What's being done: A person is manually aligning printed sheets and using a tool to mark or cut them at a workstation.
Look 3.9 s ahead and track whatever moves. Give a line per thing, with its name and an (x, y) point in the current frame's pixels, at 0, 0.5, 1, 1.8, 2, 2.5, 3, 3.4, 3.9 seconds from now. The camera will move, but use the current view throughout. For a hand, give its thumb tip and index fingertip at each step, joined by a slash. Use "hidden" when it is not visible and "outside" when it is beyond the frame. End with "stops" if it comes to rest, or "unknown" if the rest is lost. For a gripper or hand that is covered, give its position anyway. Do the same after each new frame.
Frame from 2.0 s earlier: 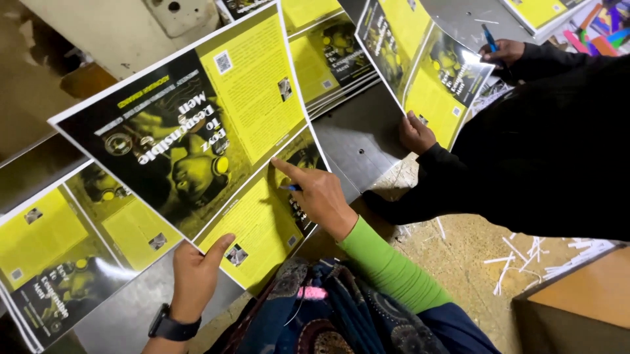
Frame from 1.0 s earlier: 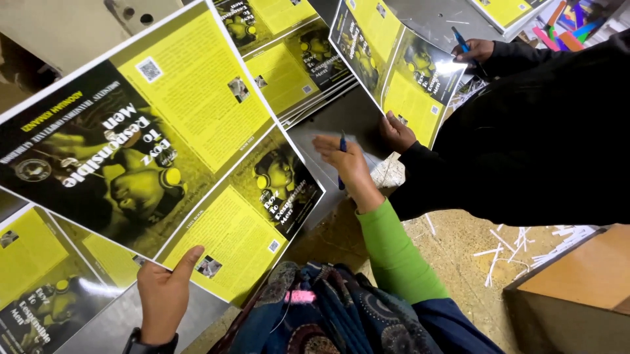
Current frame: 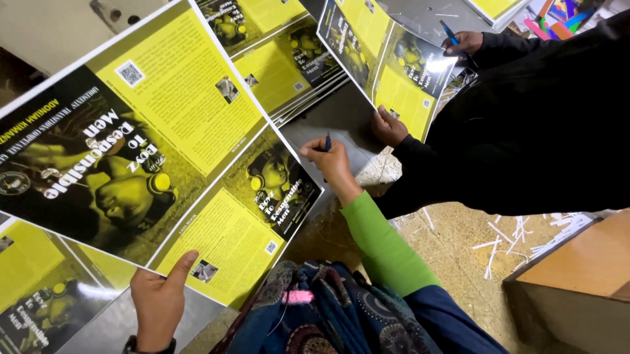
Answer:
yellow and black printed cover sheet: (146, 162) (126, 163) (139, 147) (119, 168) (113, 173) (94, 168) (156, 269) (162, 246) (167, 243)
blue craft knife: (327, 149) hidden hidden (380, 216) (365, 210) (310, 187) (287, 195) (272, 203) (282, 192)
left hand: (194, 256)/(159, 295) (173, 253)/(138, 297) (170, 248)/(151, 261) (163, 263)/(144, 268) (160, 262)/(144, 251) (145, 271)/(123, 306) (202, 324)/(199, 317) (194, 312)/(210, 299) (235, 199)/(217, 167)
right hand: (302, 150)/(304, 151) (408, 247)/(397, 239) (433, 290)/(431, 287) (364, 219)/(362, 206) (346, 214)/(346, 207) (284, 186)/(286, 183) (269, 211)/(268, 209) (270, 218)/(262, 223) (279, 201)/(267, 193)

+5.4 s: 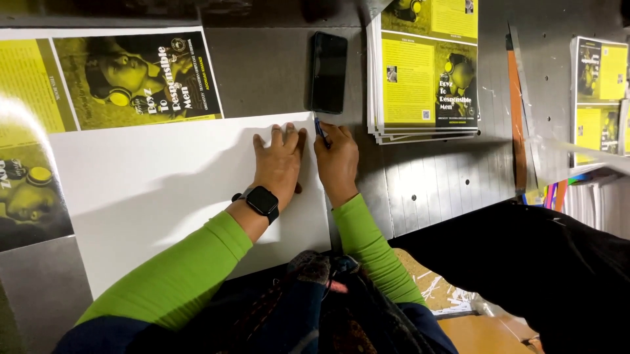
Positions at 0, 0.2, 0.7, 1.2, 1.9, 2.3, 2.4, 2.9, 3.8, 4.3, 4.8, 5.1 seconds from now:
yellow and black printed cover sheet: (192, 202) (193, 202) (191, 200) (195, 202) (201, 193) (207, 201) (203, 202) (206, 199) outside outside (370, 311) (392, 155)
blue craft knife: (322, 134) (321, 135) (326, 173) (333, 224) (338, 272) (349, 247) (334, 250) (322, 275) (380, 275) (413, 300) (387, 296) (411, 298)
left hand: (284, 174)/(299, 131) (284, 175)/(298, 133) (290, 177)/(303, 131) (305, 194)/(301, 133) (308, 194)/(301, 129) (300, 247)/(306, 214) (293, 266)/(302, 225) (293, 270)/(287, 251) outside outside (484, 329)/(467, 344) (492, 346)/(533, 352)
right hand: (321, 139)/(321, 125) (321, 140)/(319, 128) (328, 179)/(326, 168) (334, 230)/(332, 218) (337, 279)/(335, 262) (347, 253)/(347, 242) (333, 254)/(334, 243) (318, 285)/(319, 269) (369, 277)/(380, 284) (400, 307)/(417, 280) (376, 294)/(379, 286) (377, 250)/(380, 255)

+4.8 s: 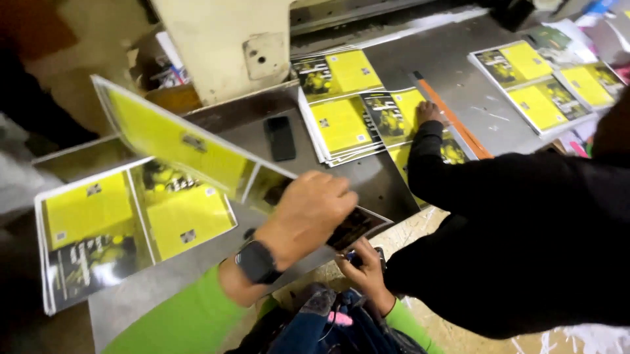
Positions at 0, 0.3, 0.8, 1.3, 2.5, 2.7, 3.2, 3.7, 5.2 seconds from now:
yellow and black printed cover sheet: (231, 172) (291, 146) (309, 174) (353, 97) (348, 103) stops
yellow and black printed cover sheet: (136, 221) (136, 221) (136, 221) (136, 221) (136, 221) (136, 221) (143, 212) (150, 218) (194, 250)
blue craft knife: (349, 258) (366, 250) (395, 237) (394, 245) (381, 269) (379, 272) (367, 265) (352, 258) (269, 174)
left hand: (346, 201)/(339, 213) (345, 204)/(362, 193) (273, 153)/(304, 124) (289, 85)/(284, 88) (244, 177)/(242, 179) (205, 216)/(201, 210) (192, 243)/(196, 228) (205, 240)/(208, 232) (237, 188)/(249, 168)
right hand: (339, 256)/(342, 252) (351, 240)/(353, 242) (381, 224)/(381, 221) (383, 241)/(392, 229) (376, 282)/(379, 269) (374, 280)/(372, 264) (333, 268)/(330, 253) (347, 264)/(344, 254) (270, 180)/(266, 169)

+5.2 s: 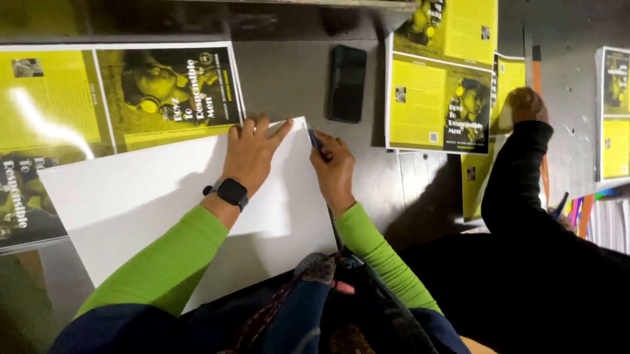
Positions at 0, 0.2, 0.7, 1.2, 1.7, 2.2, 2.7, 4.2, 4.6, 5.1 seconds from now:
yellow and black printed cover sheet: (192, 216) (183, 210) (179, 206) (178, 203) (177, 204) (177, 204) (175, 204) (198, 221) (209, 225) (224, 242)
blue craft knife: (317, 144) (314, 138) (314, 136) (314, 136) (314, 136) (313, 135) (313, 136) (339, 238) (344, 260) (362, 253)
right hand: (315, 152)/(315, 136) (314, 147)/(313, 131) (314, 145)/(312, 128) (314, 143)/(313, 127) (313, 142)/(312, 126) (312, 142)/(311, 125) (312, 141)/(309, 127) (339, 244)/(336, 225) (342, 266)/(340, 247) (357, 258)/(359, 245)

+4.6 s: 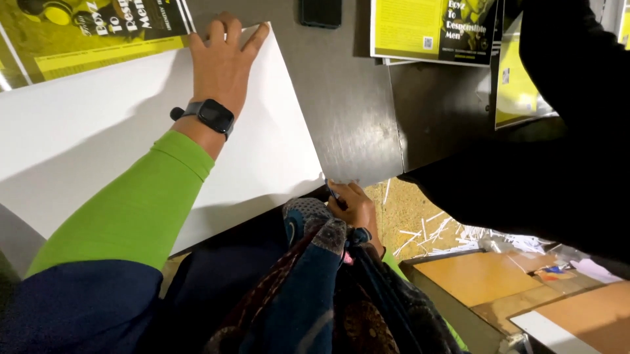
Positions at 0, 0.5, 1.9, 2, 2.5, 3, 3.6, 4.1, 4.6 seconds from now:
yellow and black printed cover sheet: (153, 157) (160, 158) (131, 164) (104, 110) (184, 104) (187, 117) (176, 112) (165, 103) (178, 107)
blue craft knife: (334, 194) (353, 184) (428, 109) (429, 150) (431, 218) (321, 80) outside outside outside
left hand: (231, 68)/(264, 24) (225, 61)/(257, 26) (293, 111)/(304, 90) (291, 120)/(302, 107) (314, 142)/(320, 129) (231, 68)/outside (183, 13)/outside (178, 5)/outside (221, 52)/outside
right hand: (333, 200)/(329, 180) (348, 190)/(349, 176) (387, 106)/(391, 105) (398, 143)/(402, 142) (432, 234)/(434, 209) (318, 91)/(319, 75) outside outside outside

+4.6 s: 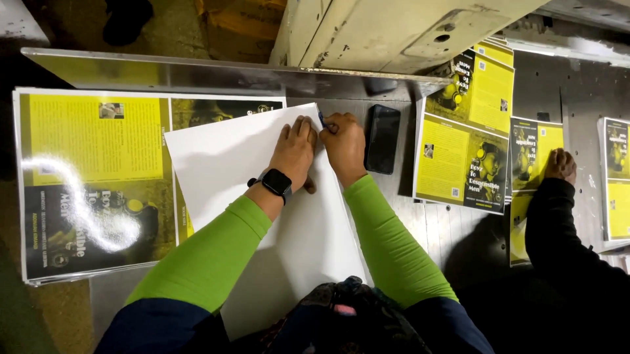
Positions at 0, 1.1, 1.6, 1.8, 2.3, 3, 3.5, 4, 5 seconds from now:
yellow and black printed cover sheet: (271, 218) (263, 215) (261, 204) (262, 203) (259, 196) (264, 194) (269, 194) (272, 211) (281, 223)
blue craft knife: (325, 123) (342, 178) (352, 209) (356, 222) (368, 261) (383, 299) (398, 319) (390, 250) (371, 145)
left hand: (312, 184)/(311, 130) (301, 166)/(325, 127) (311, 190)/(323, 121) (313, 190)/(324, 121) (313, 187)/(324, 121) (311, 186)/(319, 127) (312, 186)/(324, 126) (318, 151)/(321, 111) (341, 117)/(334, 123)
right hand: (327, 132)/(324, 122) (344, 186)/(342, 176) (355, 217)/(351, 205) (360, 231)/(355, 221) (371, 270)/(367, 257) (382, 303)/(380, 290) (397, 320)/(396, 308) (377, 253)/(379, 244) (348, 149)/(354, 149)

